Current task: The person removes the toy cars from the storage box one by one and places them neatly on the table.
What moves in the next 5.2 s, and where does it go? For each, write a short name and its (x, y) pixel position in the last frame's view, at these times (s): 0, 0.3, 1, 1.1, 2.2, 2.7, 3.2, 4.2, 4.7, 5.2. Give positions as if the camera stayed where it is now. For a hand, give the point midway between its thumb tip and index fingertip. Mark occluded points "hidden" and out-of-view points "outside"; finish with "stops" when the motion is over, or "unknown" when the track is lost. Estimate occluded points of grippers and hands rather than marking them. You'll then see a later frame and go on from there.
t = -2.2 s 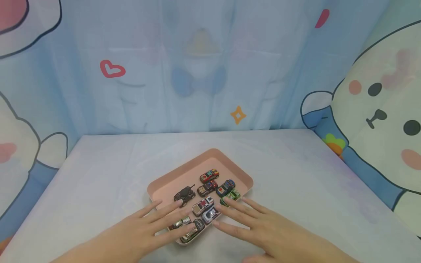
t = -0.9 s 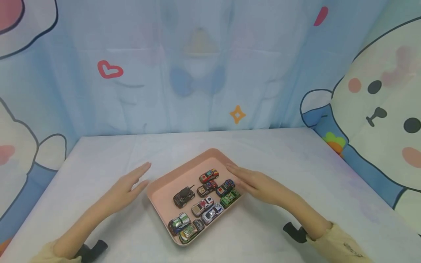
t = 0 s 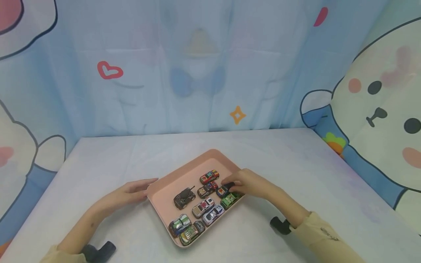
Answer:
dark blue toy car: (225, 190) (225, 190) (225, 189) (225, 189) (266, 179) (266, 188) (266, 191) hidden hidden hidden
right hand: (236, 186) (236, 187) (236, 187) (236, 187) (277, 179) (277, 187) (276, 189) (241, 188) (238, 197) (237, 198)

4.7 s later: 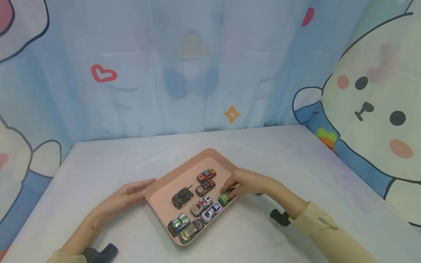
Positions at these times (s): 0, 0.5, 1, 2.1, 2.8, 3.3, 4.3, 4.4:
bright green toy car: (228, 197) (226, 197) (225, 195) (264, 191) (269, 201) stops
right hand: (236, 194) (234, 195) (234, 191) (273, 189) (277, 199) (277, 198) (244, 183) (232, 189)

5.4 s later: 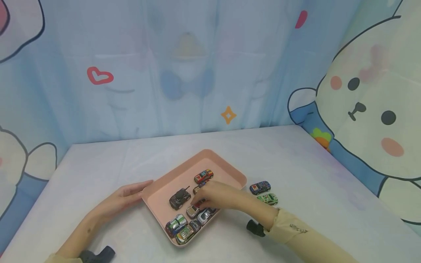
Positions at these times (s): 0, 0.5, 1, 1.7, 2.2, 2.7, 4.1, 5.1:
white and red toy car: (196, 208) (196, 203) (223, 187) (266, 201) (273, 215) (273, 215) hidden (274, 215)
white and blue toy car: (207, 215) (207, 215) (207, 215) (207, 215) (207, 215) (207, 215) (206, 214) (213, 203)
right hand: (208, 205) (209, 198) (235, 184) (276, 198) (282, 212) (282, 212) (217, 212) (221, 200)

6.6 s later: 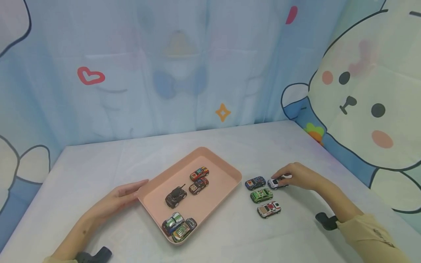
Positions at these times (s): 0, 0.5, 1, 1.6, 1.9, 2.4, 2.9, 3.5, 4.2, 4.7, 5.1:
green and gold toy car: (184, 229) (184, 229) (184, 229) (184, 229) (183, 231) (183, 231) (183, 231) (187, 221) (257, 183) (284, 189) (287, 195)
right hand: (284, 181) (281, 175) (228, 180) (186, 222) (193, 232) (194, 231) (193, 230) (198, 217) (265, 182) (291, 187) (293, 194)

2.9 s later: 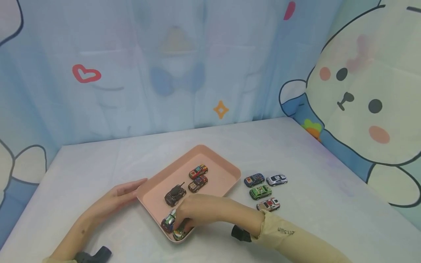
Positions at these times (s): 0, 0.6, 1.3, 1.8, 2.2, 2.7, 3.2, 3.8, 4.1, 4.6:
green and gold toy car: (183, 229) (187, 219) (256, 181) (283, 186) (286, 192) stops
right hand: (193, 228) (198, 215) (265, 179) (290, 184) (292, 190) (290, 189) (245, 170) (209, 182) stops

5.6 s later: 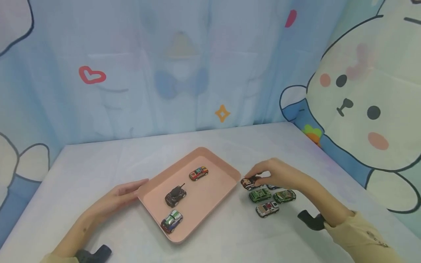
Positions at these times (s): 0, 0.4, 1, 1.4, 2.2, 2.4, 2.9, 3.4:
black and red toy car: (252, 182) (284, 197) (294, 212) (294, 212) hidden hidden hidden hidden
right hand: (260, 181) (290, 197) (300, 210) (299, 211) (225, 168) (214, 171) (211, 172) (209, 172)

